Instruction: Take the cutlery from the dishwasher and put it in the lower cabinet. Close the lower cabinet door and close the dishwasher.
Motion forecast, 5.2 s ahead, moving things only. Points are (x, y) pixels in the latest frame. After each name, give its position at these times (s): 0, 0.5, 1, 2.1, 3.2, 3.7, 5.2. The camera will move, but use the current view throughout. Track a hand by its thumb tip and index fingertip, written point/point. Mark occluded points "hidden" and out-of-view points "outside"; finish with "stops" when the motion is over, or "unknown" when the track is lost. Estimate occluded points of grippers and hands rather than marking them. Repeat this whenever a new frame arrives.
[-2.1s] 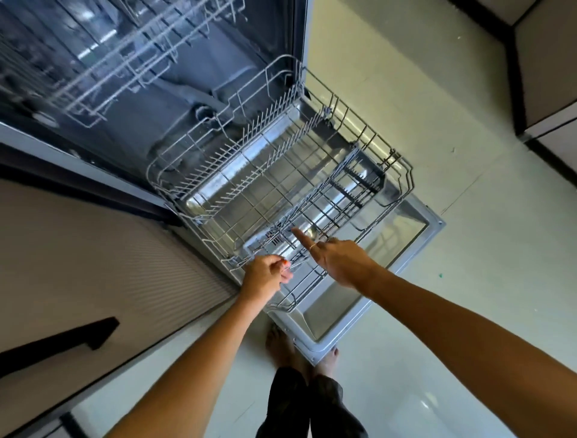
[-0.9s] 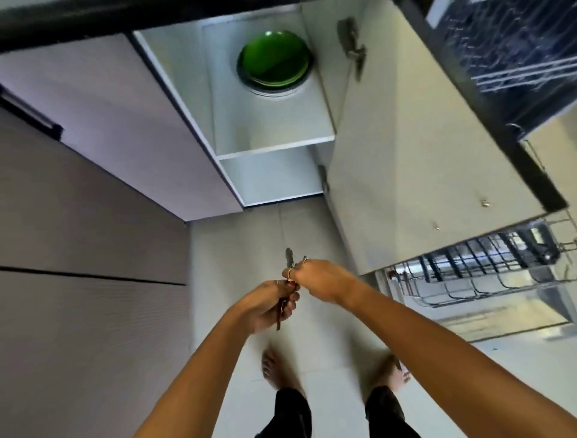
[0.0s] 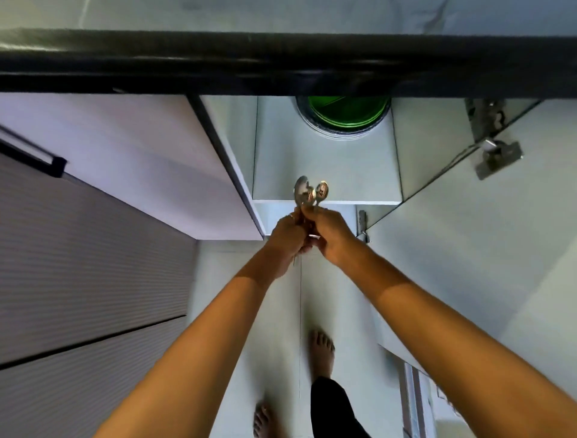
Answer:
bunch of metal spoons: (307, 206) (291, 158) (287, 143) (289, 149) (289, 149) (289, 149) hidden
mauve cabinet door with black handle: (487, 244) (487, 244) (487, 244) (487, 244) (411, 247) (351, 220) (357, 204)
left hand: (305, 228)/(316, 225) (299, 178)/(297, 173) (297, 167)/(285, 157) (445, 398)/(441, 330) outside (316, 383)/(346, 231) (180, 68)/outside
right hand: (302, 209)/(295, 212) (283, 161)/(288, 165) (292, 156)/(290, 163) outside outside (348, 383)/(328, 379) (232, 127)/(248, 144)

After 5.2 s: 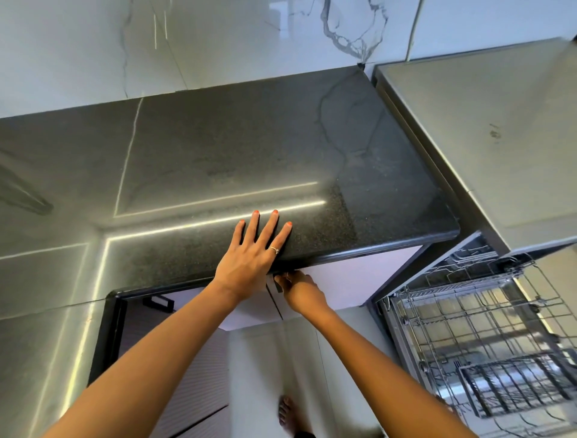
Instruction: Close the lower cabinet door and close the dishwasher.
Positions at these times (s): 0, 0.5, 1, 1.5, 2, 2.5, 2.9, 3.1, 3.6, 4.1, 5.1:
mauve cabinet door with black handle: (347, 282) (323, 277) stops
lower wire dishwasher rack: (487, 348) (487, 348) (487, 348) (487, 348) (487, 348) (487, 348) (487, 348) (487, 348) (487, 348) (498, 345) (474, 292)
left hand: (255, 260)/(284, 223) (276, 283)/(297, 235) (443, 335)/(486, 305) outside (567, 344)/outside outside outside outside outside/(521, 421) outside/(507, 435) (485, 377)/(473, 375)
right hand: (276, 274)/(281, 276) (356, 307)/(353, 310) (514, 368)/(500, 370) outside outside outside outside outside outside (570, 413)/(569, 416) (531, 355)/(533, 353)

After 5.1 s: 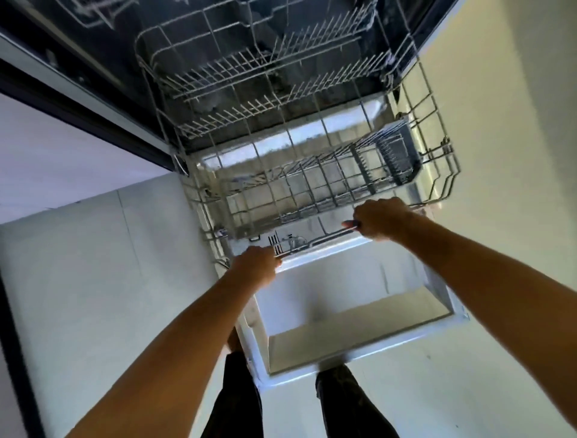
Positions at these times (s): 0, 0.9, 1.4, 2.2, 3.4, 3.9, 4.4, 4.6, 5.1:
lower wire dishwasher rack: (293, 126) (265, 36) (261, 57) (261, 57) (261, 57) (261, 57) (261, 57) (261, 57) hidden
stainless steel dishwasher door: (320, 248) (320, 248) (320, 248) (320, 248) (320, 256) (353, 301) (372, 229) (357, 181) (336, 21)
left hand: (277, 260)/(268, 257) (217, 108)/(215, 109) (239, 161)/(222, 130) (358, 332)/(356, 297) (331, 372)/(344, 356) (354, 436)/(365, 394) outside/(425, 363) unknown
right hand: (346, 221)/(359, 215) (307, 53)/(306, 50) (321, 124)/(339, 82) (423, 344)/(426, 352) (397, 349)/(368, 336) (459, 393)/(398, 372) outside/(534, 328) unknown

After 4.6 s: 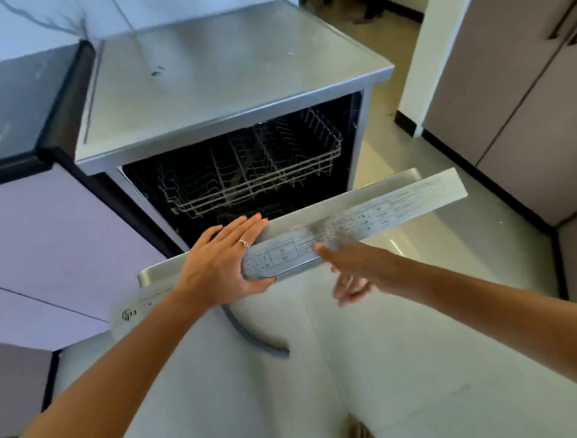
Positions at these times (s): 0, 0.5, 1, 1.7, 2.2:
stainless steel dishwasher door: (293, 257) (281, 210) (273, 196) stops
left hand: (274, 280)/(263, 221) (247, 202)/(220, 139) (225, 151)/(198, 92) (220, 145)/(200, 93) (209, 140)/(198, 91)
right hand: (317, 241)/(329, 264) (310, 192)/(299, 114) (280, 132)/(271, 84) (280, 127)/(268, 89) (286, 112)/(270, 91)

